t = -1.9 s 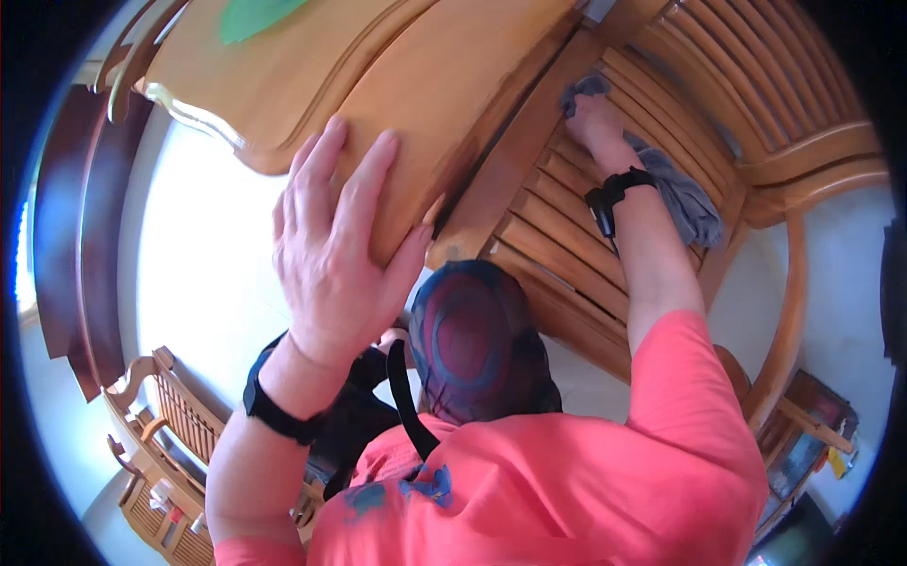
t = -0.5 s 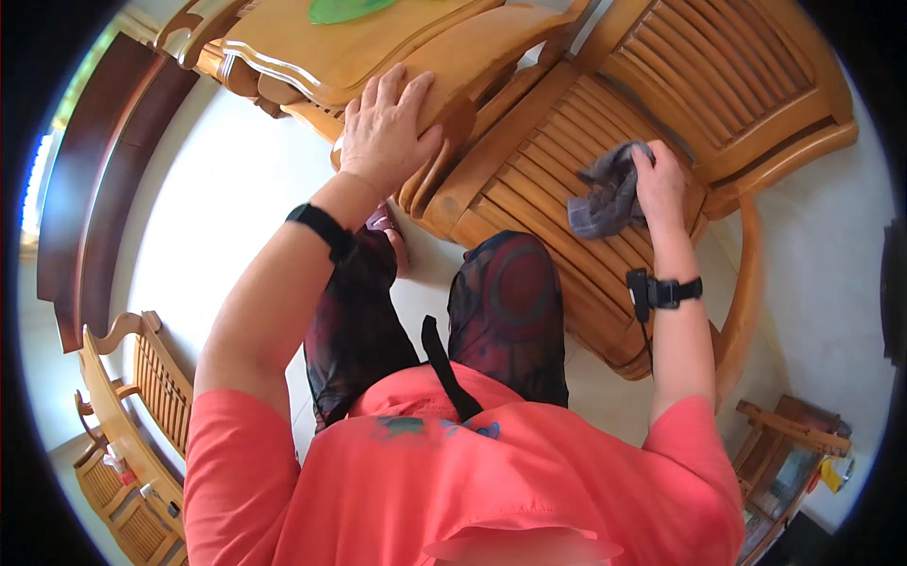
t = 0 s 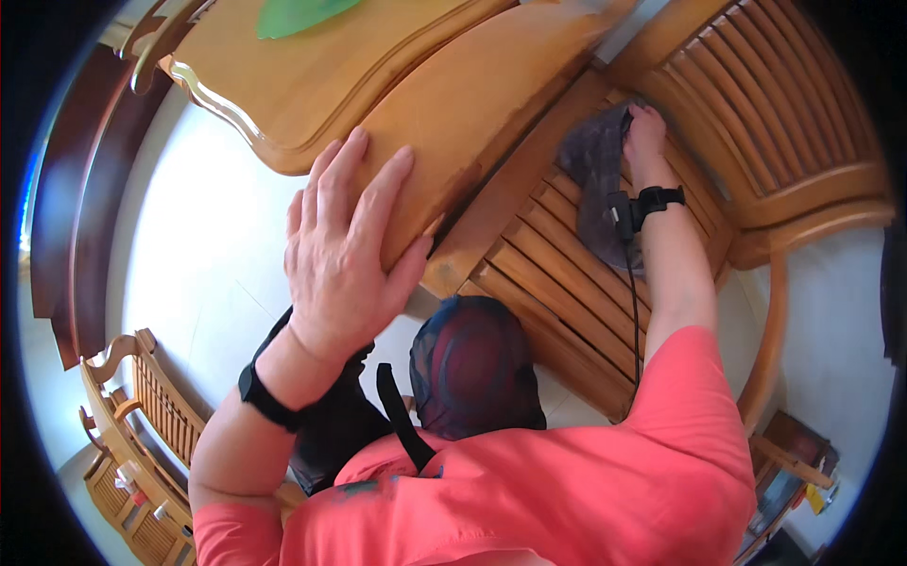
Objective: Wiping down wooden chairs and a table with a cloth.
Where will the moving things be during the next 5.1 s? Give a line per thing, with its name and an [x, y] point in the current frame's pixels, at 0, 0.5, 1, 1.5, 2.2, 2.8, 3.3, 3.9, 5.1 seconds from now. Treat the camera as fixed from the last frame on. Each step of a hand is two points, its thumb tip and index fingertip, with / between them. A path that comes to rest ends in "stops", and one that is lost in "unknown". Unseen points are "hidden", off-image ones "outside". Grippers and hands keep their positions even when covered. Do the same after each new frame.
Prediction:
gray cleaning cloth: [598, 177] [599, 164] [595, 182] [611, 197] [590, 171] [617, 195] [662, 236] [642, 292] [637, 276]
left hand: [404, 238]/[402, 155] [387, 240]/[394, 155] [406, 224]/[403, 148] [411, 228]/[403, 150] [394, 244]/[393, 158] [397, 235]/[364, 149] [385, 221]/[380, 138] [396, 195]/[390, 126] [387, 201]/[381, 134]
right hand: [629, 103]/[630, 101] [596, 100]/[606, 89] [493, 154]/[496, 147] [484, 180]/[482, 174] [584, 108]/[599, 88] [658, 143]/[676, 142] [699, 241]/[707, 232] [648, 336]/[654, 332] [670, 259]/[676, 265]

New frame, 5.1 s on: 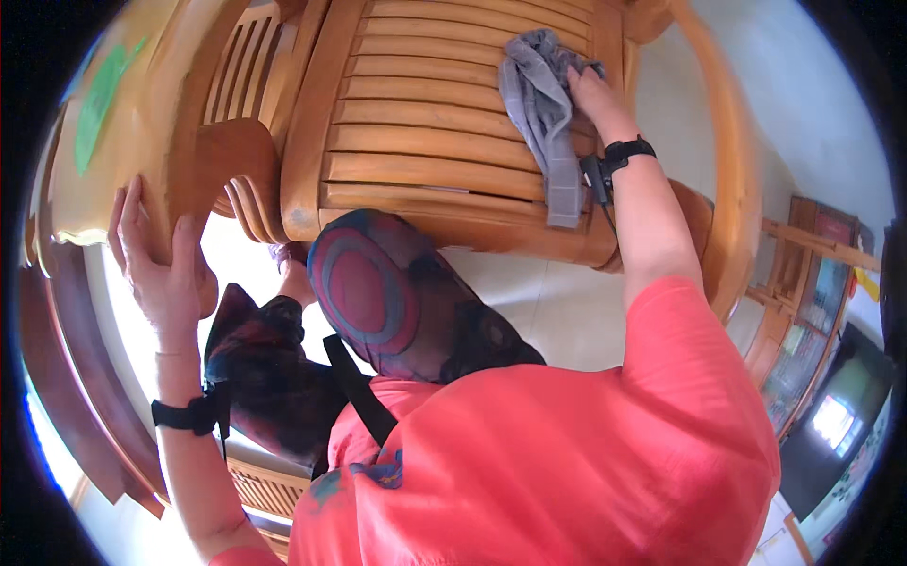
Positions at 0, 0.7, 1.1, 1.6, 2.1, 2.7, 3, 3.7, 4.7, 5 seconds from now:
gray cleaning cloth: [541, 106] [563, 104] [563, 102] [567, 139] [567, 143] [459, 142] [421, 130] [451, 137] [485, 142] [480, 144]
left hand: [180, 214]/[141, 177] [189, 253]/[151, 232] [166, 225]/[161, 193] [175, 221]/[126, 184] [177, 220]/[126, 182] [186, 190]/[139, 156] [188, 196]/[140, 160] [186, 193]/[138, 158] [182, 195]/[136, 161] [181, 206]/[133, 172]
right hand: [564, 70]/[582, 75] [599, 27]/[606, 27] [594, 110]/[600, 107] [605, 227]/[611, 208] [588, 241]/[595, 207] [430, 227]/[426, 200] [370, 204]/[361, 182] [540, 240]/[527, 207] [619, 180]/[597, 163] [622, 175]/[603, 157]

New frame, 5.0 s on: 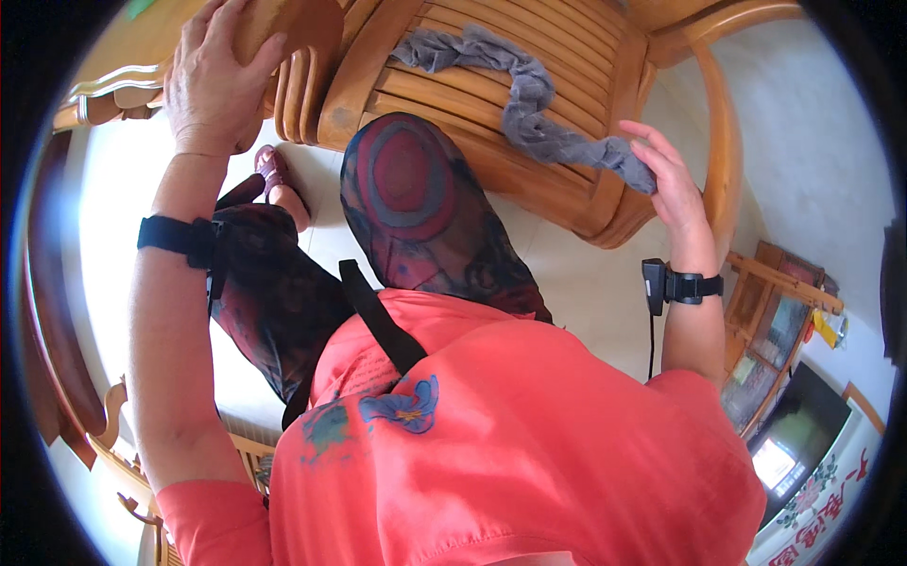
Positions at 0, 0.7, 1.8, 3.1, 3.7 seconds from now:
gray cleaning cloth: [527, 96] [513, 63] [545, 112] [545, 169] [365, 86]
left hand: [276, 35]/outside [282, 41]/outside [271, 44]/outside [182, 92]/[203, 86] [162, 121]/[185, 106]
right hand: [636, 144]/[621, 130] [429, 65]/[413, 53] outside [389, 94]/[371, 92] [312, 57]/[307, 50]

